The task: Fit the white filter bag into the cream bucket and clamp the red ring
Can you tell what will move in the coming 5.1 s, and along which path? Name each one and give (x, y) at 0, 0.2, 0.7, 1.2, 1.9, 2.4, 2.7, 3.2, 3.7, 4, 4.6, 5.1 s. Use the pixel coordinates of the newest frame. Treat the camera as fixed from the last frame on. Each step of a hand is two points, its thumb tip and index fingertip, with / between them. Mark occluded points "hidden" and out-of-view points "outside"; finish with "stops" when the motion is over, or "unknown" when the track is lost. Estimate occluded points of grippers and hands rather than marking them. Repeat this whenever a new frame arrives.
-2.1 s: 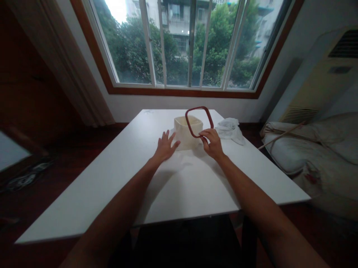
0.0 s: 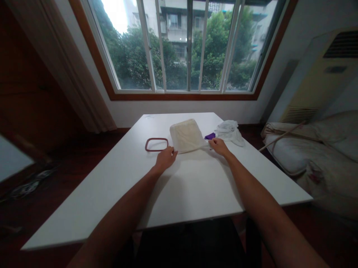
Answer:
cream bucket: (186, 136) (192, 136) (193, 141) (192, 142) (186, 143) (188, 151) (192, 153) (201, 146) (210, 142) (203, 143) (175, 131) (175, 131)
white filter bag: (187, 138) (192, 138) (194, 139) (189, 133) (179, 133) (185, 140) (188, 143) (155, 127) (137, 148) (151, 148) (130, 154) (130, 154)
white filter bag: (229, 132) (229, 132) (229, 132) (229, 132) (229, 132) (229, 132) (229, 132) (229, 132) (229, 132) (229, 132) (229, 132) (220, 131)
left hand: (177, 152)/(174, 154) (177, 151)/(174, 155) (174, 143)/(171, 153) (177, 144)/(181, 144) (186, 150)/(180, 150) (181, 147)/(178, 150) (182, 150)/(180, 145) (145, 135)/(143, 137) (151, 144)/(145, 142) (172, 153)/(169, 148) (154, 141)/(151, 142) (197, 164)/(199, 159)
right hand: (209, 141)/(213, 147) (210, 141)/(214, 147) (218, 129)/(218, 135) (198, 141)/(198, 131) (193, 154)/(187, 150) (197, 146)/(198, 130) (201, 143)/(199, 135) (213, 136)/(211, 130) (223, 130)/(225, 127) (218, 130)/(217, 129) (227, 137)/(229, 134) (215, 139)/(214, 137)

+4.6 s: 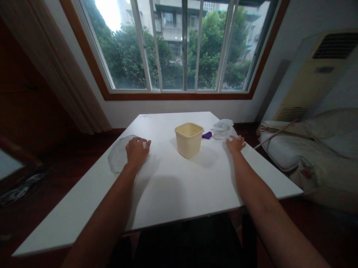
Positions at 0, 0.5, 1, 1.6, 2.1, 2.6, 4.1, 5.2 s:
white filter bag: (223, 130) (214, 129) (201, 141) (168, 152) (172, 151) (171, 158) (164, 156) (164, 161)
left hand: (150, 141)/(147, 142) (194, 163)/(196, 158) (182, 155)/(180, 146) (183, 152)/(180, 140) (165, 142)/(165, 143) (172, 151)/(176, 146) (185, 153)/(184, 149) (182, 150)/(180, 151)
right hand: (223, 136)/(225, 133) (211, 137)/(210, 136) (212, 142)/(208, 134) (200, 147)/(195, 147) (206, 142)/(202, 144) (192, 148)/(188, 148) (184, 151)/(187, 153) (190, 143)/(192, 146)

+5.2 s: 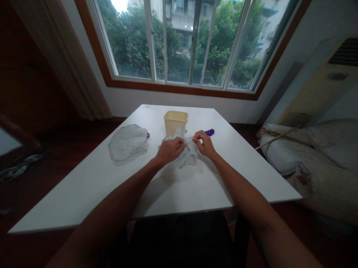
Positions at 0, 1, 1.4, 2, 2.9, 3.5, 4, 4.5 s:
white filter bag: (185, 150) (184, 151) (184, 153) (184, 157) (183, 160) (184, 157) (186, 152) (189, 154)
left hand: (184, 144)/(182, 145) (186, 148)/(180, 133) (185, 146)/(182, 143) (181, 144)/(181, 144) (184, 142)/(184, 140) (180, 141)/(180, 141) (179, 139)/(178, 140) (182, 141)/(180, 142)
right hand: (194, 138)/(195, 141) (194, 139)/(194, 142) (193, 140)/(194, 142) (195, 137)/(194, 138) (191, 139)/(191, 142) (191, 139)/(189, 135) (199, 133)/(198, 136) (196, 135)/(195, 136)

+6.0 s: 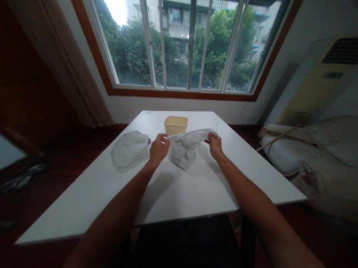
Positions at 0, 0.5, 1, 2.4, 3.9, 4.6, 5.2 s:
cream bucket: (176, 126) (176, 126) (176, 126) (175, 131) (191, 147) (191, 147) (188, 144)
white filter bag: (186, 148) (185, 145) (193, 145) (168, 121) (184, 131) (181, 137) (190, 136)
left hand: (167, 141)/(167, 136) (162, 138)/(164, 136) (166, 143)/(166, 143) (171, 143)/(174, 141) (158, 128)/(156, 121) (158, 136)/(155, 128) (189, 155)/(174, 133)
right hand: (209, 133)/(208, 134) (215, 132)/(217, 131) (228, 129)/(228, 131) (174, 119)/(173, 117) (215, 126)/(217, 121) (217, 131)/(217, 129) (206, 131)/(203, 136)

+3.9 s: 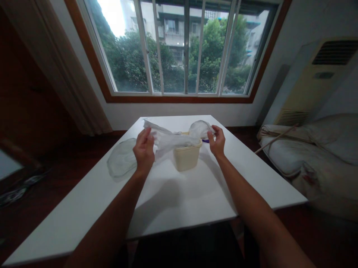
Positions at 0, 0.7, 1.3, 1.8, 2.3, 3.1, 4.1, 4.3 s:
cream bucket: (187, 153) (187, 153) (184, 151) (184, 152) (183, 154) (183, 154) (193, 161) (193, 161)
white filter bag: (179, 138) (178, 143) (186, 142) (188, 146) (188, 146) (182, 153) (192, 165) (191, 165)
left hand: (152, 136)/(151, 129) (154, 144)/(151, 136) (185, 162)/(170, 141) (186, 169)/(175, 148) unknown
right hand: (210, 132)/(212, 127) (213, 136)/(213, 134) (201, 137)/(199, 142) (197, 144)/(197, 150) (206, 145)/(206, 143) (200, 142)/(194, 142) unknown

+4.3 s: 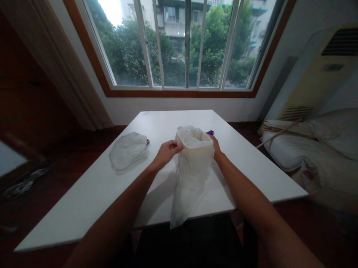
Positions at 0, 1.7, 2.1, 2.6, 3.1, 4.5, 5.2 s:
cream bucket: (195, 154) (184, 144) (183, 142) (183, 142) (184, 141) stops
white filter bag: (192, 158) (184, 143) (188, 137) (188, 140) (188, 141) (184, 137) (185, 135)
left hand: (184, 146)/(180, 147) (185, 159)/(182, 142) (164, 142)/(163, 131) (179, 143)/(178, 136) (177, 143)/(178, 133) unknown
right hand: (201, 140)/(200, 142) (190, 158)/(187, 138) (209, 139)/(206, 136) (202, 144)/(199, 144) (204, 155)/(205, 153) (193, 155)/(196, 154) unknown

